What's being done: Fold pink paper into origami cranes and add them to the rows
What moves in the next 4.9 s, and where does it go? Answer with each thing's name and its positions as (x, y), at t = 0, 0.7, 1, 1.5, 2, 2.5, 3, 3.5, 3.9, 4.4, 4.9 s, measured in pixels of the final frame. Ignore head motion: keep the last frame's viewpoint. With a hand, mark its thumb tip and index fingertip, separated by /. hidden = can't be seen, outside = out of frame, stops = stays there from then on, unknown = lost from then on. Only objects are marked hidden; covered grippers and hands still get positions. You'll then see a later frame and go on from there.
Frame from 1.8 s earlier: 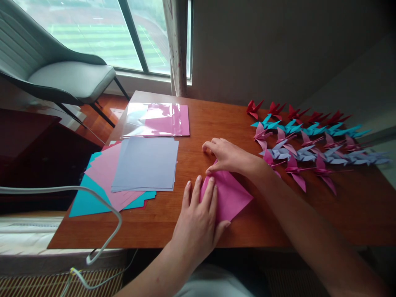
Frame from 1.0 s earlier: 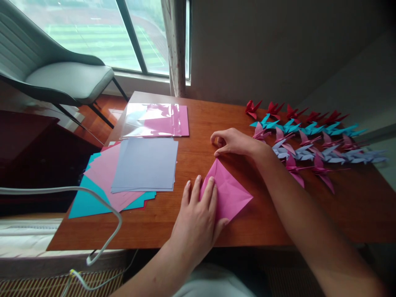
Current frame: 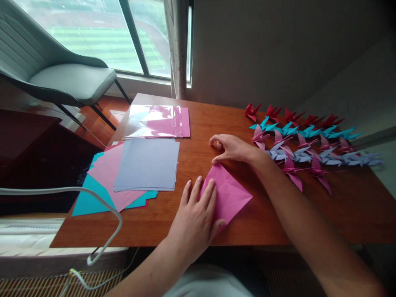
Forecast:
bright pink creased origami sheet: (223, 196) (223, 197) (222, 196) (216, 198) (213, 202) (217, 198) (217, 197) (213, 200) (211, 201) stops
left hand: (222, 217)/(218, 188) (220, 216)/(218, 188) (219, 215)/(218, 188) (200, 195)/(214, 184) (199, 175)/(201, 164) (203, 179)/(206, 168) (209, 189)/(210, 174) (205, 182)/(206, 171) (205, 181)/(202, 162) (205, 181)/(205, 163) (205, 181)/(205, 162)
right hand: (214, 162)/(212, 148) (208, 173)/(200, 155) (213, 159)/(210, 144) (222, 153)/(216, 154) (234, 170)/(230, 166) (236, 175)/(235, 177) (228, 182)/(235, 174) (233, 189)/(225, 184) (231, 193)/(217, 183) (229, 197)/(216, 189) (225, 199)/(212, 194)

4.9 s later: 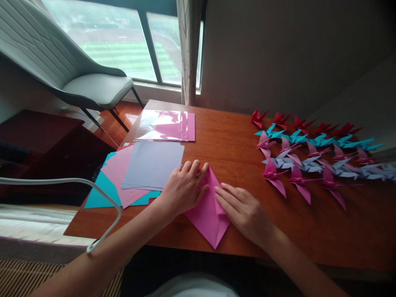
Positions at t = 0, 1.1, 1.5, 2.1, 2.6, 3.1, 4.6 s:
left hand: (207, 184)/(208, 166) (207, 184)/(208, 165) (208, 186)/(207, 169) (208, 205)/(213, 192) (210, 207)/(215, 189) (212, 209)/(216, 188) (213, 210)/(216, 188)
right hand: (226, 205)/(213, 198) (222, 207)/(212, 199) (223, 206)/(212, 198) (222, 208)/(213, 198) (214, 170)/(212, 171) (211, 166)/(212, 169) (214, 173)/(218, 173)

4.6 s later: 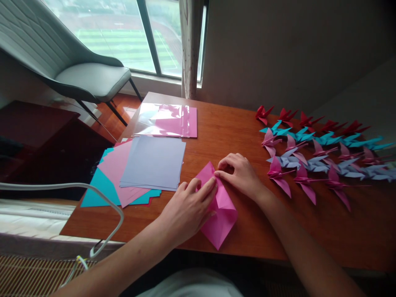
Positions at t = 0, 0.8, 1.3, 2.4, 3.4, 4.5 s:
left hand: (216, 210)/(219, 186) (217, 210)/(218, 187) (217, 210)/(218, 187) (217, 210)/(218, 187) (215, 206)/(221, 186) (196, 190)/(195, 170)
right hand: (216, 171)/(221, 171) (211, 165)/(218, 165) (207, 157)/(216, 159) (207, 159)/(216, 161) (220, 180)/(226, 178) (232, 179)/(224, 172)

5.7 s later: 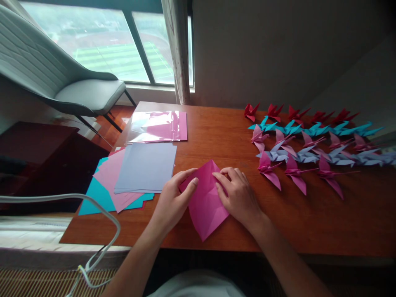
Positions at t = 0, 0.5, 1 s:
bright pink creased origami sheet: (207, 200) (209, 203) (214, 205)
left hand: (199, 177)/(200, 170) (193, 190)/(199, 172) (211, 208)/(211, 181)

